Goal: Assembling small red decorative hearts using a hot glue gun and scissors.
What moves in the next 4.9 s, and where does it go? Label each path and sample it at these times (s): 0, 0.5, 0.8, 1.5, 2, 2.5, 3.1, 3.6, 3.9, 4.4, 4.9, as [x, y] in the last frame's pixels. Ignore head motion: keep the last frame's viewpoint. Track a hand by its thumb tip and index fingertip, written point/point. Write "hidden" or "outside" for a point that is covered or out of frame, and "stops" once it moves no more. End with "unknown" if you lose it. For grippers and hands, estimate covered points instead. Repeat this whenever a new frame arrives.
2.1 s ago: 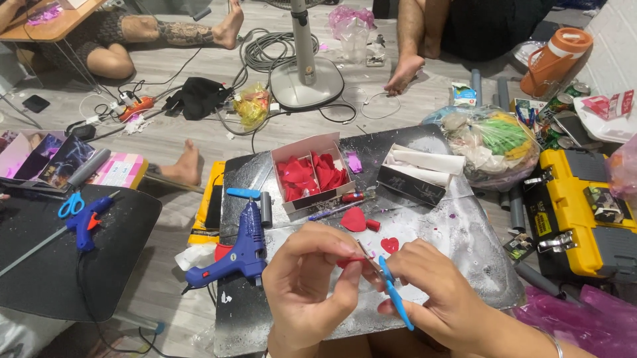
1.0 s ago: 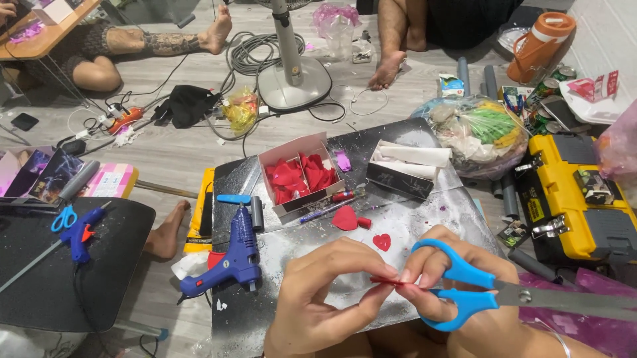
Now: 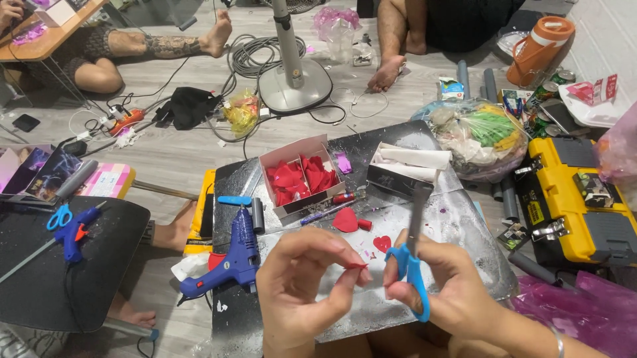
blue-handled scissors: [411, 254] [390, 278] [384, 274] [380, 274] [382, 275] [382, 275] [389, 272] [386, 277] [385, 275] stops
left hand: [356, 283]/[336, 246] [352, 280]/[322, 242] [353, 280]/[325, 243] [349, 280]/[320, 243] [348, 282]/[321, 241] [344, 280]/[316, 239] [346, 278]/[317, 240] [357, 279]/[329, 241] stops
right hand: [390, 295]/[393, 285] [393, 322]/[390, 271] [385, 318]/[388, 273] [380, 312]/[386, 278] [384, 309]/[386, 280] [384, 305]/[387, 282] [388, 304]/[388, 288] [387, 326]/[384, 274] [386, 321]/[384, 277] [383, 320]/[382, 275] [380, 316]/[381, 280]

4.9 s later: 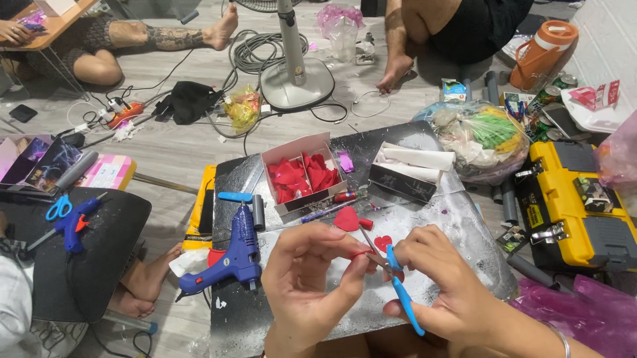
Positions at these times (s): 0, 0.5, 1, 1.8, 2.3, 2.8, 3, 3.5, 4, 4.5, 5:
right hand: [385, 313]/[387, 277] [386, 310]/[387, 280] [389, 305]/[388, 281] [384, 310]/[389, 286] [387, 307]/[391, 279] [387, 307]/[391, 279] [388, 306]/[391, 278] [390, 303]/[390, 278] [390, 299]/[388, 277] [387, 308]/[391, 277] [386, 306]/[393, 280]

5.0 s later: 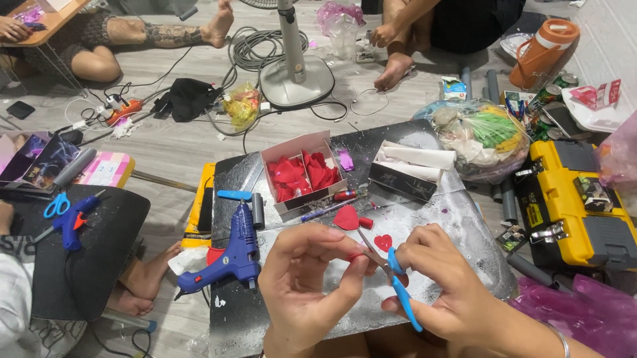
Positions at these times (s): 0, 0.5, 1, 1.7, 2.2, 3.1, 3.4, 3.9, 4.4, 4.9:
blue-handled scissors: [388, 268] [388, 268] [389, 268] [389, 268] [397, 262] [380, 283] [344, 276] stops
small folded red petal: [357, 257] [356, 257] [358, 257] [356, 258] [350, 256] [361, 262] [389, 274] [398, 307] [391, 331] [329, 342]
left hand: [364, 269]/[335, 234] [364, 270]/[334, 234] [364, 269]/[334, 233] [364, 269]/[334, 233] [358, 265]/[337, 241] [373, 263]/[379, 248] [394, 289]/[401, 275] [399, 314]/[387, 308] [388, 336]/[367, 302] [243, 268]/[319, 250]
right hand: [386, 306]/[393, 280] [391, 304]/[392, 277] [389, 302]/[391, 279] [389, 304]/[392, 279] [386, 292]/[396, 279] [393, 289]/[387, 270] [381, 277]/[366, 251] [420, 311]/[401, 285] [409, 334]/[398, 324] [342, 342]/[335, 329]

